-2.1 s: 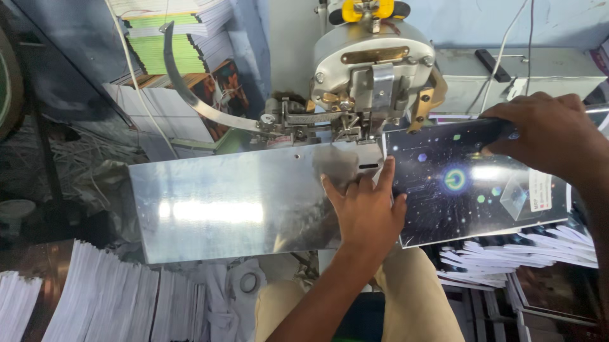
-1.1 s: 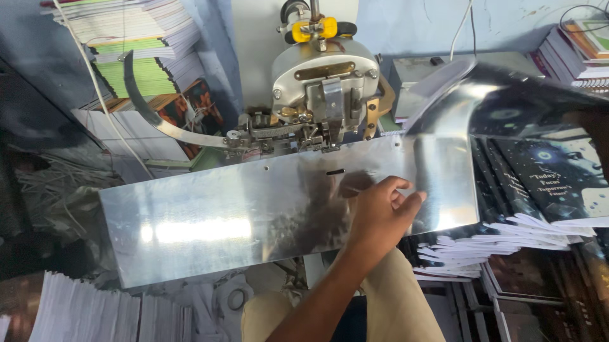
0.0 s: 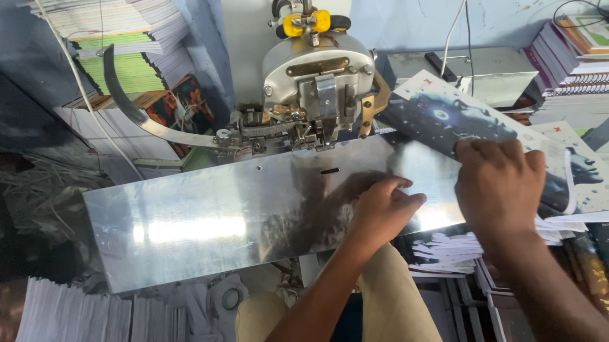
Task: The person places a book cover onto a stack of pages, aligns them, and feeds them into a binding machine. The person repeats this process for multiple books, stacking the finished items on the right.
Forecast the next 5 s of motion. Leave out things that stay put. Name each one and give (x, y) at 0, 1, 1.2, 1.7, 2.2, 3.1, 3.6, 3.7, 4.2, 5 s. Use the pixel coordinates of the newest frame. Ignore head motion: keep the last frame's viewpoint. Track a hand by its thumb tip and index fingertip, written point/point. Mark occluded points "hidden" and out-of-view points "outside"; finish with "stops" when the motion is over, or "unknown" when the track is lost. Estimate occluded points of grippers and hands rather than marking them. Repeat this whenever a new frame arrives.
notebook with blue face and starry cover: (481, 133) (474, 132) (476, 130) (474, 138) (475, 143) (560, 144) (551, 164) (549, 168) (536, 174) (515, 167)
left hand: (422, 200)/(408, 187) (428, 154)/(438, 171) (423, 154)/(432, 172) (413, 151)/(420, 174) (416, 151)/(421, 175) (428, 165)/(423, 165) (428, 167)/(420, 165) (429, 168)/(420, 165) (428, 170)/(421, 167) (420, 188)/(406, 161)
right hand: (477, 158)/(466, 152) (445, 187)/(449, 153) (448, 201)/(462, 167) (491, 216)/(507, 210) (495, 215)/(485, 215) (586, 199)/(578, 193) (563, 198)/(557, 198) (558, 199)/(550, 201) (539, 213)/(549, 234) (435, 149)/(440, 136)

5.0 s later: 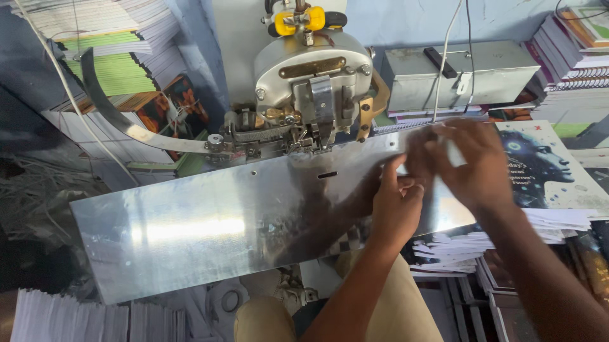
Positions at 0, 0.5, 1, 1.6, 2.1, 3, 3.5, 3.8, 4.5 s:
left hand: (418, 186)/(404, 158) (383, 203)/(378, 159) (334, 206)/(317, 171) (284, 208)/(259, 179) (244, 209)/(218, 183) (175, 227)/(157, 208) outside outside outside
right hand: (434, 147)/(439, 133) (402, 154)/(407, 129) (384, 162)/(393, 131) (297, 202)/(285, 180) (258, 200)/(246, 172) (184, 203)/(179, 163) (182, 205)/(186, 165) stops

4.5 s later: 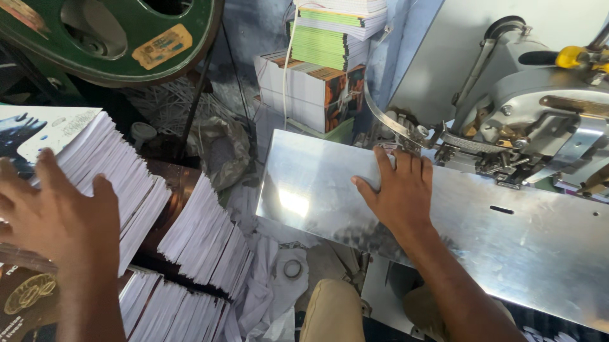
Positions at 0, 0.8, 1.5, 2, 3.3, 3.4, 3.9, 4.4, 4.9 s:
notebook with blue face and starry cover: (33, 138) (21, 154) (61, 168) (77, 182) (275, 181) (288, 183) (332, 192) (364, 197) (367, 196)
left hand: (92, 197)/(47, 174) (47, 211)/(63, 191) (129, 206)/(141, 193) (158, 228)/(170, 213) (297, 216)/(296, 204) (308, 205)/(308, 192) (345, 175)/(352, 154) (370, 172)/(381, 138) (375, 176)/(382, 150)
right hand: (356, 180)/(378, 149) (357, 181)/(380, 147) (343, 185)/(360, 155) (236, 183)/(218, 202) (337, 216)/(329, 199) (345, 218)/(338, 201) (383, 226)/(375, 210) (416, 228)/(409, 212) (422, 229)/(411, 213)

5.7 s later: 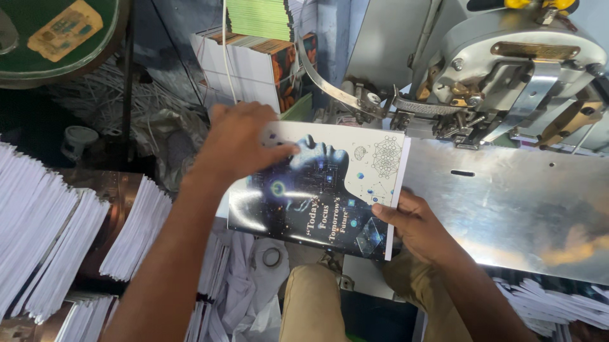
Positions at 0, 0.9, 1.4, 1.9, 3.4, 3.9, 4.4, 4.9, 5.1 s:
notebook with blue face and starry cover: (316, 185) (312, 184) (303, 190) (270, 191) (175, 159) (220, 153) (251, 167) (268, 176) (270, 176)
left hand: (296, 153)/(275, 122) (236, 172)/(238, 168) (230, 200)/(229, 176) (206, 207)/(204, 183) outside/(76, 173) (129, 149)/(128, 136) (186, 127)/(181, 134) (201, 137)/(200, 144) (204, 138)/(201, 146)
right hand: (379, 208)/(370, 194) (381, 208)/(372, 190) (377, 209)/(367, 189) (356, 218)/(367, 161) (280, 216)/(269, 205) (309, 171)/(297, 164) (329, 148)/(321, 154) (334, 143)/(351, 170) (333, 146)/(351, 175)

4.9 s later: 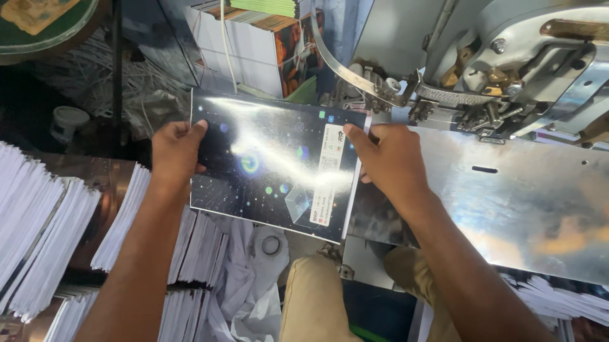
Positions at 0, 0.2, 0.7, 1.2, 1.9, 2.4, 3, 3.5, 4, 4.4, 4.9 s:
notebook with blue face and starry cover: (274, 163) (277, 164) (283, 166) (290, 170) (330, 178) (356, 184) (391, 190) (407, 192) (413, 196) (414, 197) (419, 198)
left hand: (203, 122)/(203, 129) (207, 123)/(204, 131) (216, 124)/(203, 130) (225, 129)/(208, 138) (263, 134)/(245, 141) (287, 140)/(272, 151) (320, 147)/(303, 156) (338, 151)/(315, 159) (342, 156)/(326, 131) (342, 154)/(336, 128) (348, 157)/(344, 132)
right hand: (346, 129)/(363, 159) (346, 132)/(363, 164) (355, 139)/(372, 169) (364, 139)/(382, 170) (412, 145)/(423, 168) (438, 150)/(447, 170) (481, 157)/(487, 177) (503, 171)/(543, 152) (501, 172)/(518, 147) (504, 171)/(520, 145) (508, 177)/(521, 148)

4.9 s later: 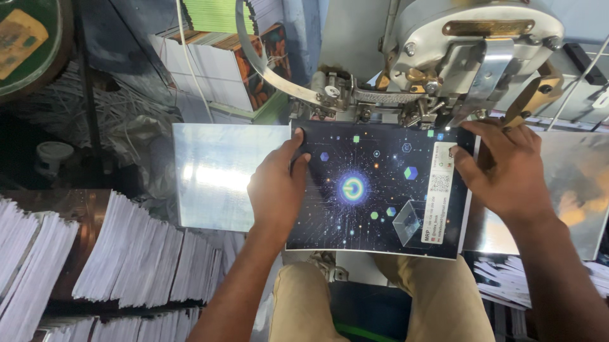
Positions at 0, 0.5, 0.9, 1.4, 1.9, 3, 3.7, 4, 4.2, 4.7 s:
notebook with blue face and starry cover: (378, 188) (395, 188) (415, 190) (427, 190) (436, 190) (441, 191) (459, 192) (473, 193) (478, 193) (487, 195)
left hand: (305, 157)/(299, 134) (321, 157)/(315, 133) (341, 157)/(336, 134) (355, 159)/(349, 135) (364, 160)/(359, 135) (368, 160)/(362, 135) (382, 161)/(376, 136) (390, 169)/(387, 137) (393, 173)/(391, 137) (402, 179)/(400, 138)
right hand: (458, 157)/(466, 128) (463, 153)/(470, 125) (450, 155)/(461, 126) (458, 154)/(471, 126) (469, 157)/(483, 128) (475, 155)/(486, 128) (465, 152)/(478, 121) (451, 153)/(456, 124) (441, 153)/(462, 128) (450, 155)/(470, 127)

